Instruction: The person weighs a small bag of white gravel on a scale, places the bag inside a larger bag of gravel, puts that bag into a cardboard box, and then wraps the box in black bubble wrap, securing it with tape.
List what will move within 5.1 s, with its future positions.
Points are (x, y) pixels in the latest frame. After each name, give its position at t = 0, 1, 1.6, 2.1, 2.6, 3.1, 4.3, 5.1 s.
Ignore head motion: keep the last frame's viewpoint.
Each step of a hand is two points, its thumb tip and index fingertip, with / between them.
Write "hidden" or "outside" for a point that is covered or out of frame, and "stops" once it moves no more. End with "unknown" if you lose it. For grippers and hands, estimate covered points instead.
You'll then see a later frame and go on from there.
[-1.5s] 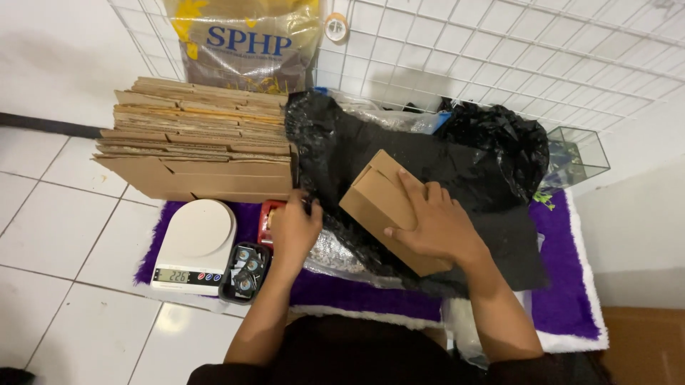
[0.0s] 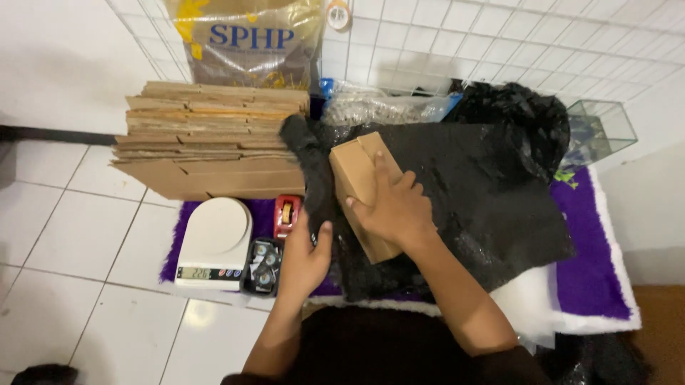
small brown cardboard box: (369, 196) (391, 190) (367, 195) (525, 169) (639, 191) (580, 186) (580, 165) (444, 181)
black bubble wrap sheet: (449, 203) (458, 208) (445, 200) (428, 193) (387, 214) (412, 229) (426, 196) (405, 192)
left hand: (326, 222)/(324, 194) (380, 216)/(379, 176) (324, 203)/(302, 193) (370, 95)/(366, 110) (270, 273)/(297, 284) (404, 188)/(409, 185) (406, 153)/(386, 142) (325, 199)/(293, 201)
right hand: (350, 203)/(382, 157) (382, 190)/(391, 150) (346, 221)/(372, 155) (525, 167)/(557, 113) (644, 178)/(682, 161) (584, 175)/(609, 149) (551, 168)/(644, 98) (426, 189)/(458, 146)

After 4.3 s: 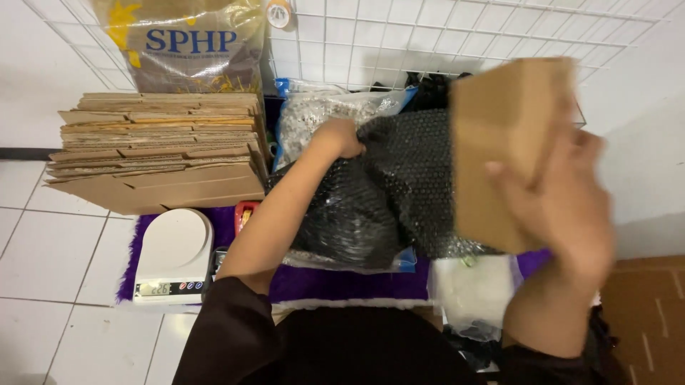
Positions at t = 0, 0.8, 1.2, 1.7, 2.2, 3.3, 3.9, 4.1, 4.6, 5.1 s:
small brown cardboard box: (512, 155) (400, 177) (358, 173) (355, 183) (342, 174) hidden hidden hidden hidden hidden
black bubble wrap sheet: (391, 192) (364, 191) (429, 171) (406, 191) (407, 188) (401, 195) (399, 207) (397, 197) stops
left hand: (366, 151)/(347, 140) (284, 204)/(254, 207) (292, 195)/(283, 193) (258, 183)/(249, 196) (271, 185)/(269, 210) (383, 139)/(377, 162) (405, 163)/(396, 176) (377, 125)/(374, 108) (349, 114)/(342, 119) (381, 135)/(378, 124)
right hand: (484, 160)/(565, 86) (382, 186)/(413, 141) (340, 187)/(373, 124) (333, 199)/(363, 145) (317, 183)/(350, 134) (362, 195)/(381, 173) (402, 183)/(388, 180) (385, 187)/(392, 178) (406, 191)/(395, 200) (395, 192)/(390, 220)

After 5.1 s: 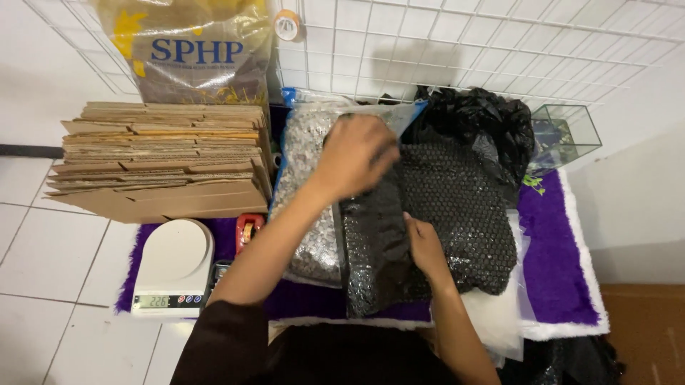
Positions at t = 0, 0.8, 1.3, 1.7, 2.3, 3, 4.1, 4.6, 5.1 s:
black bubble wrap sheet: (407, 214) (422, 217) (408, 224) (363, 213) (361, 226) (368, 221) (365, 217) (366, 219) (359, 221)
empty clear plastic bag: hidden hidden hidden (403, 283) (410, 293) (526, 275) (493, 257) (495, 251) (495, 251)
left hand: (396, 156)/(393, 144) (414, 243)/(400, 217) (409, 243)/(399, 217) (337, 197)/(354, 195) (349, 188)/(354, 158) (323, 173)/(328, 159) (338, 155)/(327, 128) (321, 136)/(319, 150) (305, 134)/(315, 154)
right hand: (407, 211)/(401, 239) (494, 197)/(502, 204) (418, 172)/(409, 157) (347, 201)/(327, 172) (338, 213)/(349, 152) (516, 221)/(508, 207) (518, 221)/(517, 220) (397, 152)/(390, 130) (389, 114)/(391, 119)

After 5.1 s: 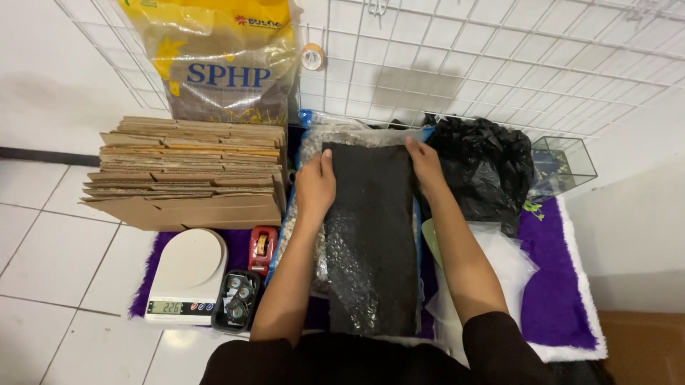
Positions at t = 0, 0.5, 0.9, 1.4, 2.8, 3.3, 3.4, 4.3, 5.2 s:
black bubble wrap sheet: (370, 235) (370, 237) (369, 231) (372, 222) (380, 216) (385, 224) (384, 225) (381, 228) (385, 239)
left hand: (324, 149)/(331, 169) (330, 162)/(324, 166) (351, 228)/(351, 232) (343, 205)/(351, 222) (407, 217)/(383, 190) (377, 214)/(368, 182) (376, 213)/(362, 181) (389, 219)/(355, 181) (368, 200)/(357, 180)
right hand: (403, 135)/(404, 140) (381, 234)/(407, 196) (383, 224)/(410, 190) (379, 230)/(406, 192) (399, 230)/(418, 195) (405, 225)/(416, 195) (409, 224)/(421, 196) (389, 166)/(378, 159) (421, 173)/(423, 173)

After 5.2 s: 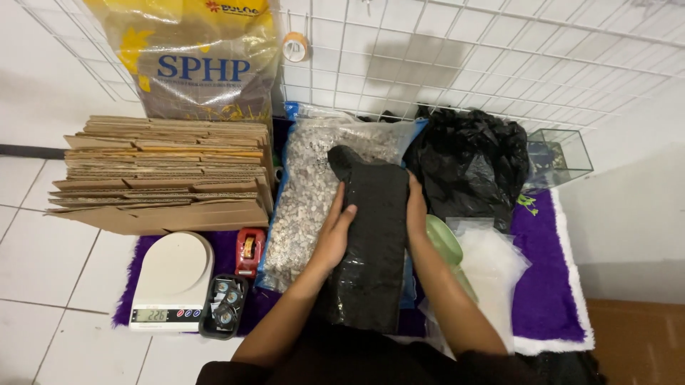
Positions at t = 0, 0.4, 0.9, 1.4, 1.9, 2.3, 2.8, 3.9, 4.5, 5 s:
black bubble wrap sheet: (372, 241) (379, 238) (370, 221) stops
left hand: (354, 205)/(342, 182) (352, 206)/(352, 181) (343, 220)/(327, 195) (335, 224)/(339, 205) (336, 231)/(335, 210) (350, 277)/(337, 239) (317, 228)/(322, 193) (261, 239)/(258, 229) (241, 245)/(241, 234) (242, 237)/(241, 231)
right hand: (410, 171)/(412, 169) (398, 197)/(422, 178) (385, 181)/(400, 159) (385, 187)/(413, 146) (343, 225)/(341, 211) (337, 219)/(338, 191) (340, 221)/(341, 200) (345, 218)/(343, 195) stops

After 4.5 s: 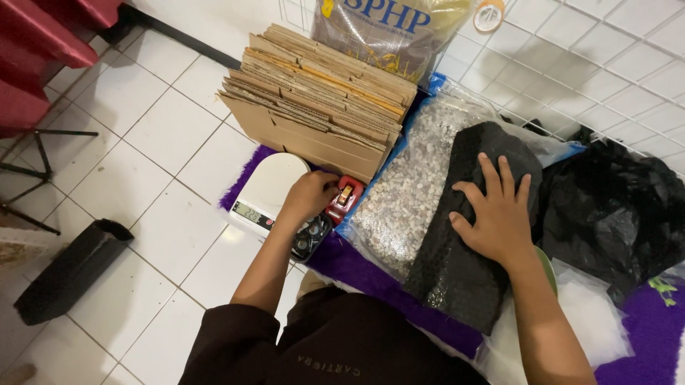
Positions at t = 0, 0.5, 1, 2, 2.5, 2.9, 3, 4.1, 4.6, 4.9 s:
black bubble wrap sheet: (474, 227) (475, 227) (474, 226) (474, 227) (473, 224) (478, 226) (477, 228) (505, 233) stops
piece of clear tape: hidden hidden hidden hidden hidden (446, 221) (446, 222) (472, 225) (484, 230) (479, 229)
left hand: (337, 190)/(340, 181) (339, 184)/(339, 179) (331, 181)/(333, 179) (347, 169)/(344, 180) (388, 236)/(392, 232) (447, 224)/(432, 212) (447, 226)/(432, 213) (471, 204)/(472, 219) (480, 232)/(469, 236) (480, 230)/(469, 234)
right hand: (451, 213)/(455, 188) (452, 212)/(455, 188) (451, 212)/(455, 187) (451, 214)/(455, 189) (451, 212)/(455, 187) (454, 216)/(459, 197) (451, 216)/(456, 202) (498, 218)/(520, 172) (500, 221)/(514, 176) (500, 221)/(516, 176)

